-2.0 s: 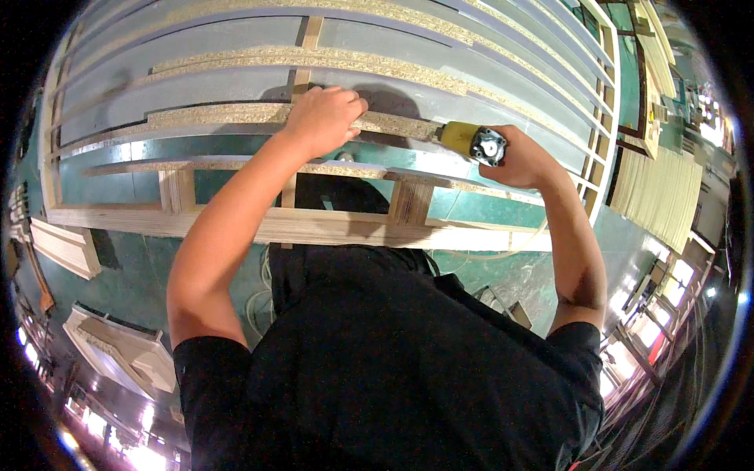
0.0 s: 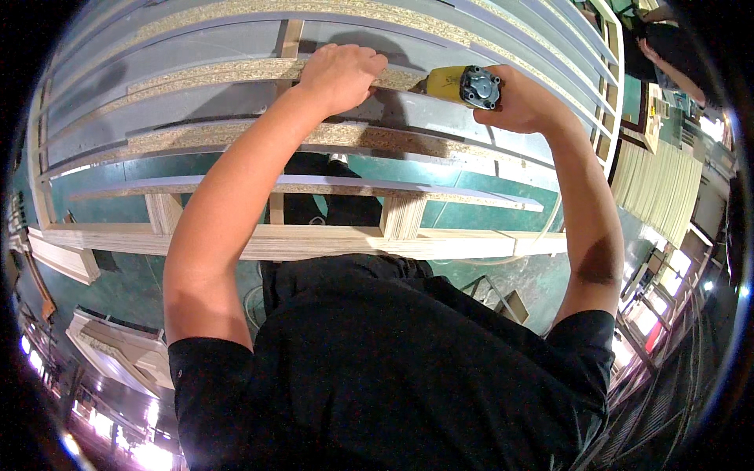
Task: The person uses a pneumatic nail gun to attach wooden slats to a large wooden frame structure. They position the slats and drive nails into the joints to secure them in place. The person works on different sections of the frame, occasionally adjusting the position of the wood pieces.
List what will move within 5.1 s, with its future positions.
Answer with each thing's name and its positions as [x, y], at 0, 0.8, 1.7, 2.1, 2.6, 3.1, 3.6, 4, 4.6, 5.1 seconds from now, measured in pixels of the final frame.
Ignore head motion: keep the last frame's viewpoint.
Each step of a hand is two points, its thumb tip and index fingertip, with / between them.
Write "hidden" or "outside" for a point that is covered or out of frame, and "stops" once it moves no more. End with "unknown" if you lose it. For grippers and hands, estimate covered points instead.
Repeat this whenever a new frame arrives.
yellow pneumatic nail gun: [464, 86] [483, 92] [168, 59] [162, 63] [166, 63] [171, 60] [166, 72] [266, 168] [349, 336] [349, 374]
left hand: [367, 85]/[373, 67] [366, 88]/[373, 68] [164, 91]/[165, 67] [164, 93]/[164, 72] [164, 93]/[163, 74] [165, 90]/[166, 69] [164, 93]/[165, 69] [158, 96]/[159, 73] [276, 235]/[271, 236] [258, 266]/[243, 265]
right hand: [475, 119]/[474, 85] [492, 124]/[491, 102] [177, 86]/[185, 59] [167, 89]/[174, 63] [168, 94]/[181, 52] [174, 91]/[184, 60] [174, 97]/[182, 74] [267, 208]/[273, 167] [338, 334]/[342, 332] [344, 371]/[345, 375]

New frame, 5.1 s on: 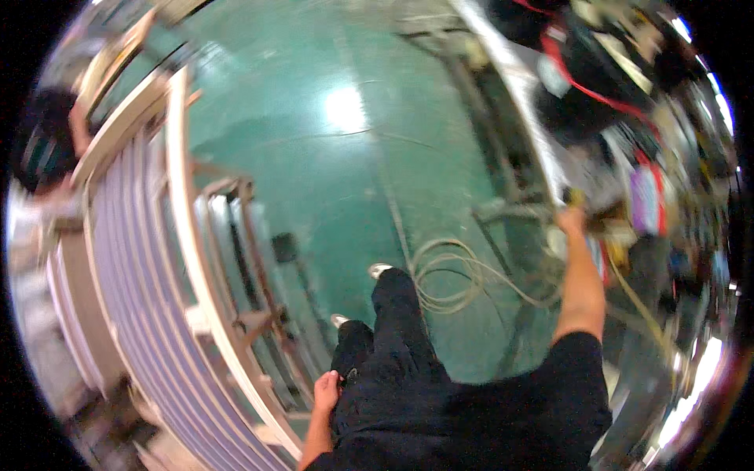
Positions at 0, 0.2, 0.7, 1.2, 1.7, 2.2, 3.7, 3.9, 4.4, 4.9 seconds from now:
yellow pneumatic nail gun: [571, 200] [591, 194] hidden hidden hidden hidden hidden hidden hidden hidden
long laminated wooden beam: hidden hidden hidden outside outside outside outside [452, 470] outside outside
left hand: [334, 367]/[341, 376] [339, 371]/[344, 380] [371, 401]/[378, 397] outside outside [464, 470]/[465, 467] [457, 461]/[454, 459] [455, 463]/[452, 462] [455, 464]/[452, 461] outside
right hand: [565, 210]/[575, 205] [570, 195]/[578, 193] [397, 305]/[393, 299] outside outside [451, 469]/[444, 467] [456, 460]/[445, 462] [454, 460]/[444, 462] [450, 467]/[441, 470] outside

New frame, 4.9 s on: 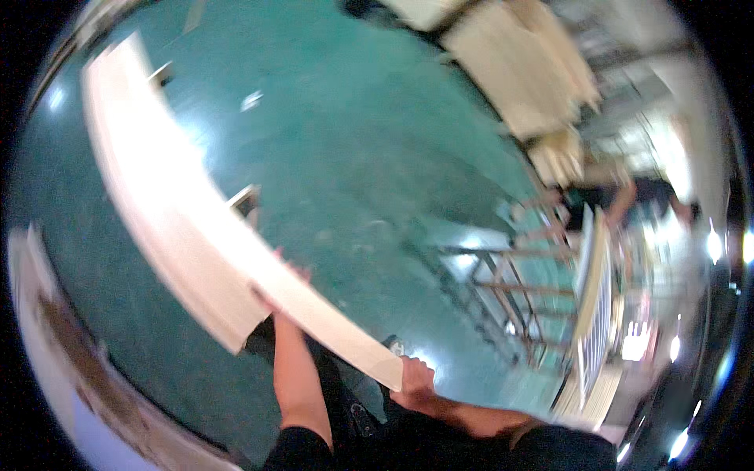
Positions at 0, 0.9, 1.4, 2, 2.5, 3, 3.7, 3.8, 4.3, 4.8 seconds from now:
long laminated wooden beam: [218, 230] [630, 296] [695, 241] [621, 368] [604, 384] [603, 387] [602, 384] [608, 382] [629, 364] [632, 311]
long laminated wooden beam: [227, 224] [634, 292] [692, 268] [610, 368] [593, 384] stops
left hand: [245, 289]/[274, 253] [578, 371]/[569, 313] [572, 321]/[567, 281] [578, 349]/[571, 337] [579, 367]/[572, 356] [586, 368]/[583, 359] [580, 366]/[587, 357] [586, 366]/[593, 357] [603, 348]/[611, 339] [608, 293]/[615, 283]
right hand: [392, 391]/[400, 362] [480, 392]/[490, 357] [686, 326]/[684, 299] [600, 358]/[596, 351] [587, 379]/[583, 371] [589, 375]/[582, 370] [581, 375]/[576, 378] [587, 375]/[582, 376] [612, 352]/[607, 351] [616, 300]/[613, 300]

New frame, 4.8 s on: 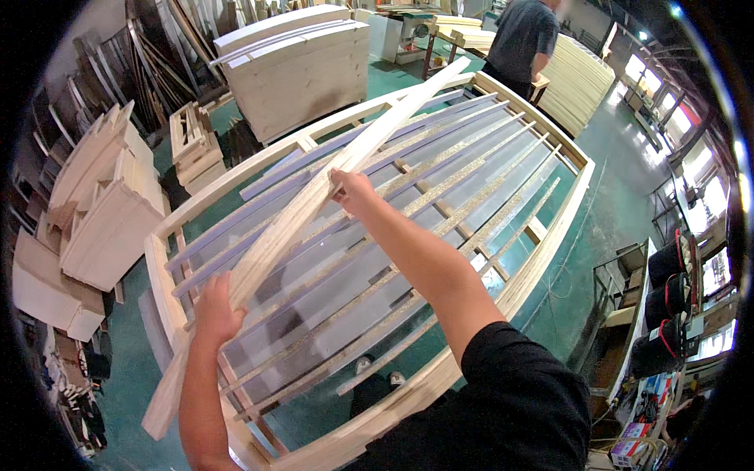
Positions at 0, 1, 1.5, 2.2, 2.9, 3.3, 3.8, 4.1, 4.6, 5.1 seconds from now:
long laminated wooden beam: [324, 183] [318, 140] [270, 145] [291, 139] [269, 104] stops
left hand: [242, 310]/[225, 274] [238, 215]/[233, 182] [241, 175]/[243, 159] [243, 171]/[244, 151] [253, 210]/[247, 190] [331, 349]/[333, 349] [579, 351]/[582, 358] [582, 335]/[580, 342] [544, 325]/[537, 330] [467, 453]/[467, 460]
right hand: [335, 168]/[337, 171] [331, 127]/[332, 131] [358, 185]/[351, 171] [361, 201]/[348, 176] [333, 212]/[329, 188] [370, 314]/[361, 292] [554, 358]/[558, 339] [579, 344]/[581, 336] [606, 393]/[611, 397] [606, 390]/[606, 392]

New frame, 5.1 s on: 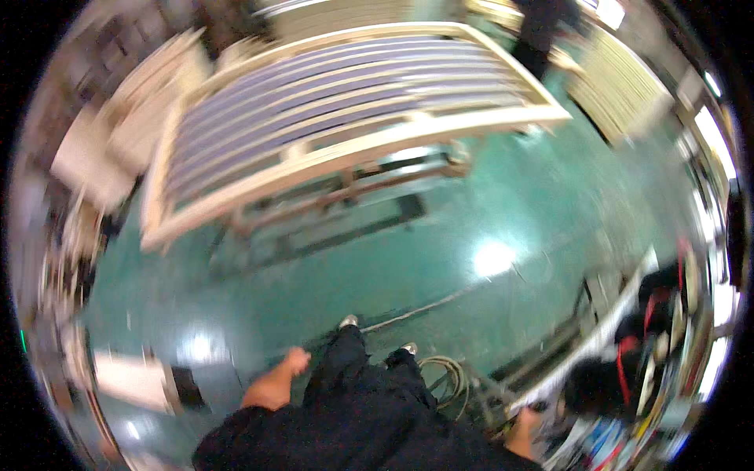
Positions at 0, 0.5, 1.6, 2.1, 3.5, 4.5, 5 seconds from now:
yellow pneumatic nail gun: [534, 411] [403, 339] [251, 272] [251, 302] [265, 293] [268, 288] [260, 282]
long laminated wooden beam: [371, 144] [371, 144] [317, 171] [307, 176] [282, 198] stops
left hand: [311, 354]/[308, 363] [257, 353]/[260, 355] [168, 256]/[160, 240] [166, 252]/[159, 235] stops
right hand: [524, 402]/[524, 407] [398, 347]/[404, 344] [253, 288]/[262, 290] [251, 314]/[261, 316] [263, 306]/[274, 306] [265, 300]/[278, 301] [258, 295]/[270, 296]

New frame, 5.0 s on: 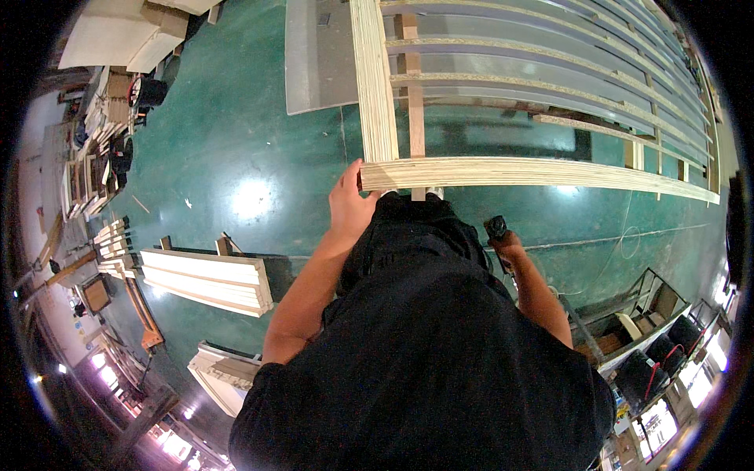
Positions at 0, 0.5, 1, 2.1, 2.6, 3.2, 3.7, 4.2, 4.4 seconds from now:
yellow pneumatic nail gun: [497, 230] [497, 225] [500, 220] [494, 220] [455, 253] [368, 259] [340, 237] [307, 244] [303, 243]
left hand: [380, 188]/[358, 160] [379, 190]/[358, 161] [385, 187]/[363, 161] [385, 187]/[368, 175] [354, 185]/[376, 159] [365, 163]/[383, 168] [375, 173]/[391, 174] [374, 154]/[413, 155] [375, 133]/[412, 124]
right hand: [488, 242]/[495, 241] [487, 238]/[495, 236] [489, 232]/[494, 233] [485, 234]/[494, 233] [441, 260]/[449, 263] [351, 260]/[359, 267] [330, 229]/[334, 237] [302, 230]/[305, 233] [296, 229]/[301, 231]

